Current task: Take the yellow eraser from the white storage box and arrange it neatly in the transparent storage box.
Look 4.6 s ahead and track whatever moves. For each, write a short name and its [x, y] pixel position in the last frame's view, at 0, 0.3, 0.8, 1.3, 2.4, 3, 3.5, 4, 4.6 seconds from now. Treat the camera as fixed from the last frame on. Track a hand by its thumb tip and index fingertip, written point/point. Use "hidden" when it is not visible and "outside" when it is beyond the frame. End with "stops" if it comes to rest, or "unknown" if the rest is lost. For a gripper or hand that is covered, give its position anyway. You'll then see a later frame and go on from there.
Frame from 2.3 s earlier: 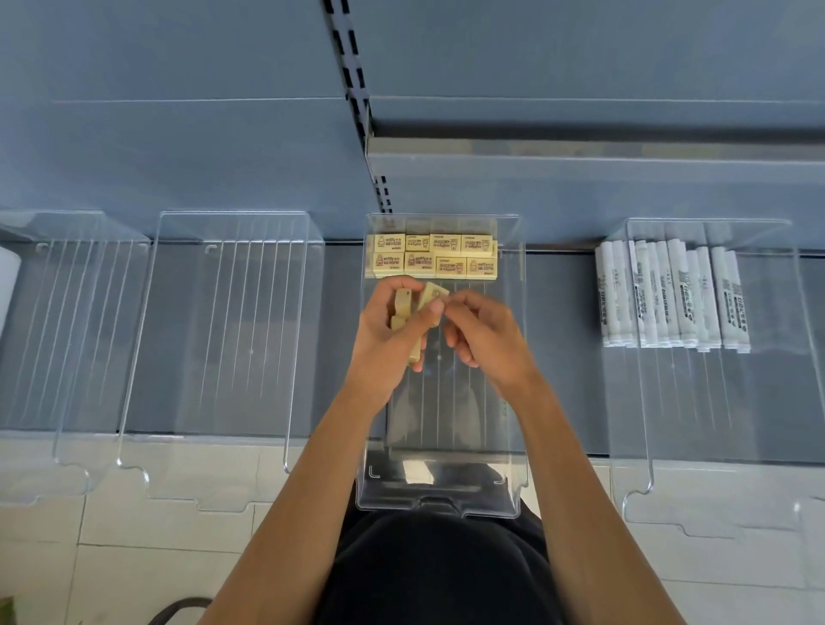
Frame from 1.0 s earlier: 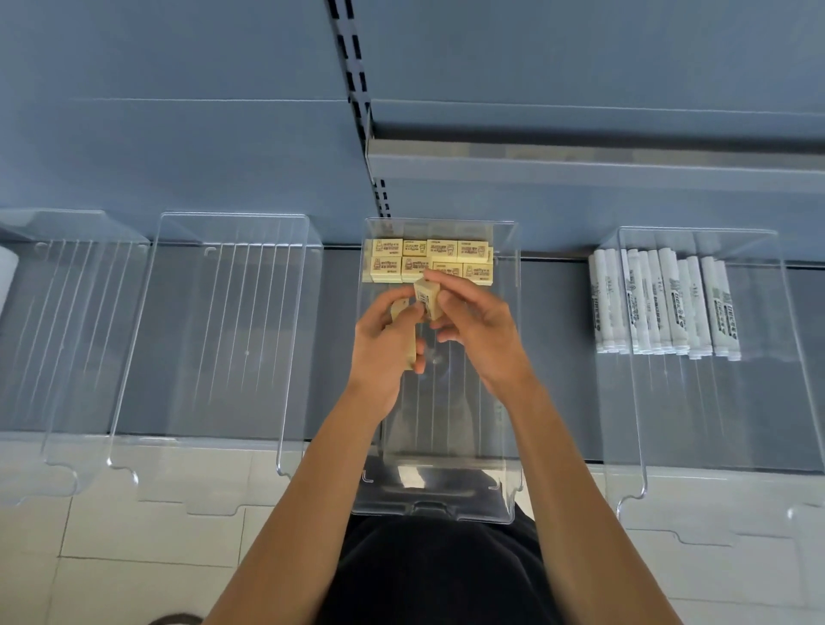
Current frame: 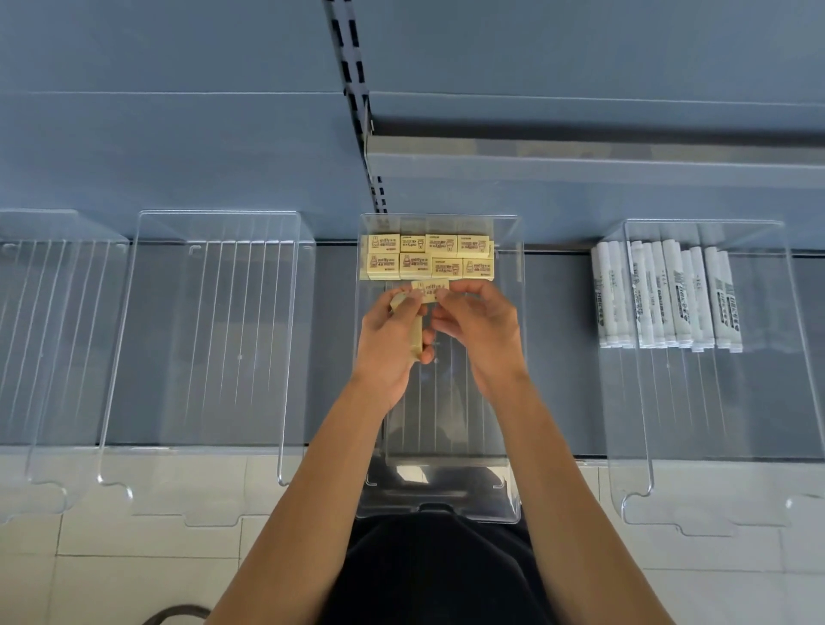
small yellow eraser: [431, 291] [436, 270] [462, 260] [457, 264] [475, 268] [475, 268] [475, 268] [475, 268] hidden
small yellow eraser: [398, 300] [390, 276] [387, 261] [386, 263] [415, 305] [432, 305] [444, 294] [465, 279] [480, 267]
small yellow eraser: [418, 338] [415, 319] [411, 302] [411, 303] [422, 349] [411, 356] [422, 343] [427, 315] [417, 311]
left hand: [417, 295]/[428, 291] [404, 266]/[411, 262] [401, 254]/[408, 249] [399, 256]/[407, 253] [414, 316]/[430, 301] [421, 308]/[423, 300] [431, 301]/[443, 306] [432, 278]/[443, 275] [415, 276]/[425, 269]
right hand: [440, 293]/[445, 290] [443, 279]/[443, 276] [467, 267]/[470, 267] [467, 271]/[469, 271] [433, 306]/[430, 308] [453, 295]/[434, 323] [452, 300]/[450, 299] [460, 283]/[450, 283] [469, 272]/[479, 277]

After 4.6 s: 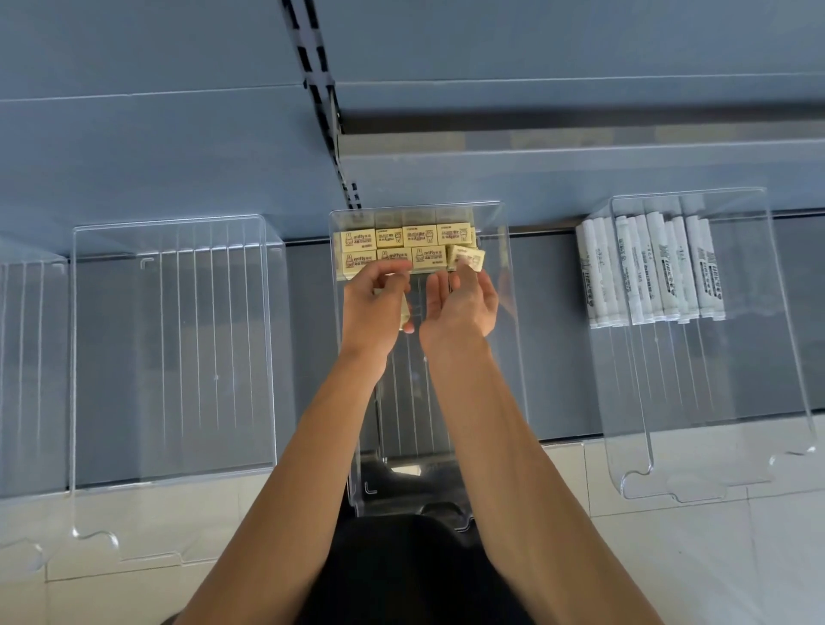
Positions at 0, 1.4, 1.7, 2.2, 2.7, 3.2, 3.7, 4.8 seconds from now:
small yellow eraser: hidden [383, 326] [383, 316] [368, 294] [363, 289] [362, 287] hidden [366, 294]
small yellow eraser: [405, 311] [366, 371] [349, 360] [322, 343] [322, 325] [313, 324] [369, 334] [408, 291]
left hand: [400, 274]/[409, 265] [374, 339]/[385, 293] [319, 325]/[346, 309] [309, 318]/[321, 324] [317, 316]/[314, 314] [317, 319]/[316, 317] [375, 330]/[373, 311] [358, 309]/[359, 279]
right hand: [457, 265]/[466, 267] [387, 335]/[381, 319] [398, 314]/[378, 305] [378, 291]/[370, 287] [372, 294]/[380, 278] [372, 292]/[374, 296] [387, 323]/[384, 308] [413, 298]/[420, 281]

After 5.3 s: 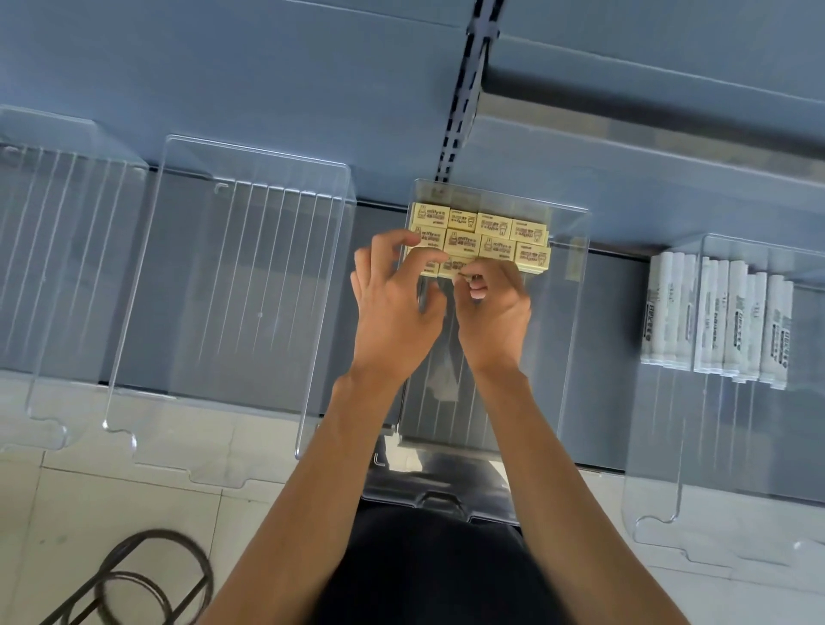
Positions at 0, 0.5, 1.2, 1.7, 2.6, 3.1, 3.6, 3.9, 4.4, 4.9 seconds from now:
small yellow eraser: [455, 267] [465, 282] [465, 282] hidden hidden hidden hidden hidden hidden hidden
left hand: [427, 288]/[437, 261] [426, 286]/[436, 253] [116, 462]/[122, 381] outside outside outside outside outside outside outside
right hand: [465, 280]/[465, 273] [483, 290]/[475, 266] [166, 400]/[160, 367] outside outside outside outside outside outside outside

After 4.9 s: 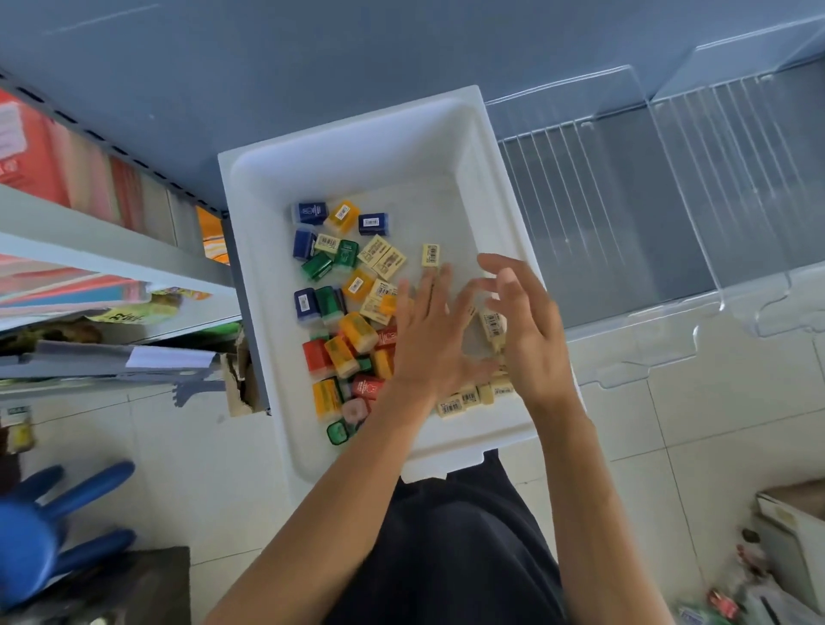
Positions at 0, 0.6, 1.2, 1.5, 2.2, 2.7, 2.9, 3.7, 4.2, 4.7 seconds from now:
handful of yellow erasers: hidden hidden hidden hidden [404, 256] [421, 270] [422, 268] [448, 220] [443, 211] [436, 255]
left hand: [509, 349]/[479, 281] [435, 263]/[412, 231] [471, 265]/[426, 209] [437, 259]/[414, 234] [438, 270]/[413, 252] [433, 267]/[417, 261] [434, 263]/[420, 253] [458, 216]/[443, 198] [464, 213]/[445, 185] [461, 240]/[447, 203]
right hand: [505, 272]/[475, 259] [449, 303]/[449, 267] [455, 280]/[454, 259] [415, 297]/[444, 255] [447, 282]/[456, 255] [495, 267]/[505, 233] [489, 266]/[502, 237] [486, 261]/[494, 242] [486, 257]/[494, 241] [485, 256]/[495, 228]

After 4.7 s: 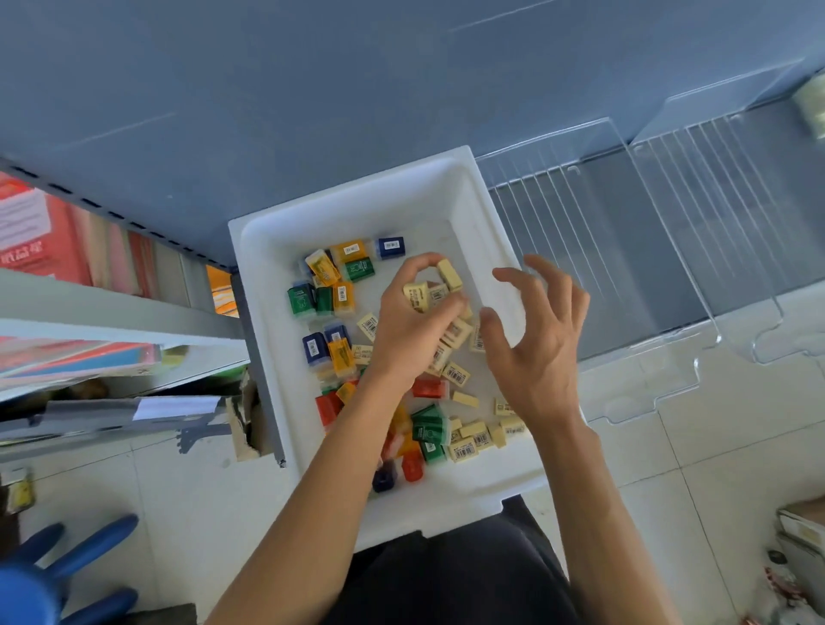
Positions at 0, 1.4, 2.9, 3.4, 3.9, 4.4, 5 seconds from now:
handful of yellow erasers: [440, 305] outside outside outside outside outside outside
small yellow eraser: [455, 332] outside outside outside outside outside outside
small yellow eraser: [438, 357] outside outside outside outside outside outside
left hand: [463, 289]/[447, 255] outside outside outside outside outside outside
right hand: [487, 306]/[495, 276] outside outside outside outside outside outside

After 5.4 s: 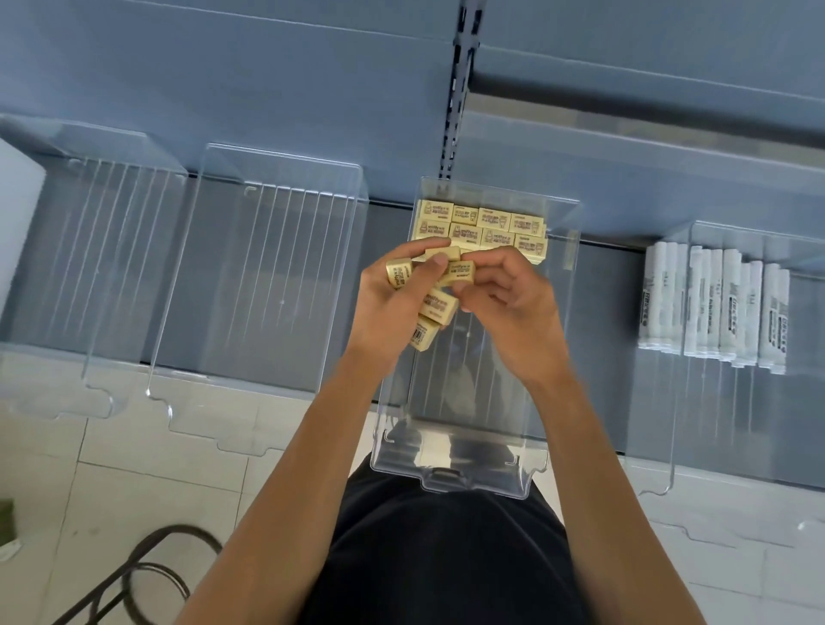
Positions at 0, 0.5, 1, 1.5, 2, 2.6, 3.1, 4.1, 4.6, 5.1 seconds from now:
handful of yellow erasers: [429, 273] [437, 281] [452, 282] [438, 262] [450, 243] [440, 239] [434, 256] [477, 299] [457, 291] [454, 271]
small yellow eraser: [438, 307] [450, 320] [462, 323] [497, 285] [494, 273] [493, 263] stops
small yellow eraser: [423, 334] [438, 346] [449, 348] [445, 325] [463, 300] [454, 296] [447, 313] [485, 354] [514, 312] [505, 296]
left hand: [440, 259]/[448, 241] [457, 276]/[457, 256] [476, 279]/[473, 256] [454, 262]/[447, 240] [466, 240]/[458, 221] [456, 236]/[449, 218] [453, 253]/[444, 233] [498, 302]/[494, 277] [480, 297]/[472, 276] [478, 276]/[471, 256]
right hand: [452, 285]/[458, 264] [454, 311]/[472, 255] [471, 317]/[499, 303] [506, 287]/[508, 286] [499, 274]/[508, 264] [498, 277]/[498, 262] [496, 286]/[501, 272] [500, 355]/[500, 350] [528, 322]/[522, 305] [506, 300]/[520, 283]

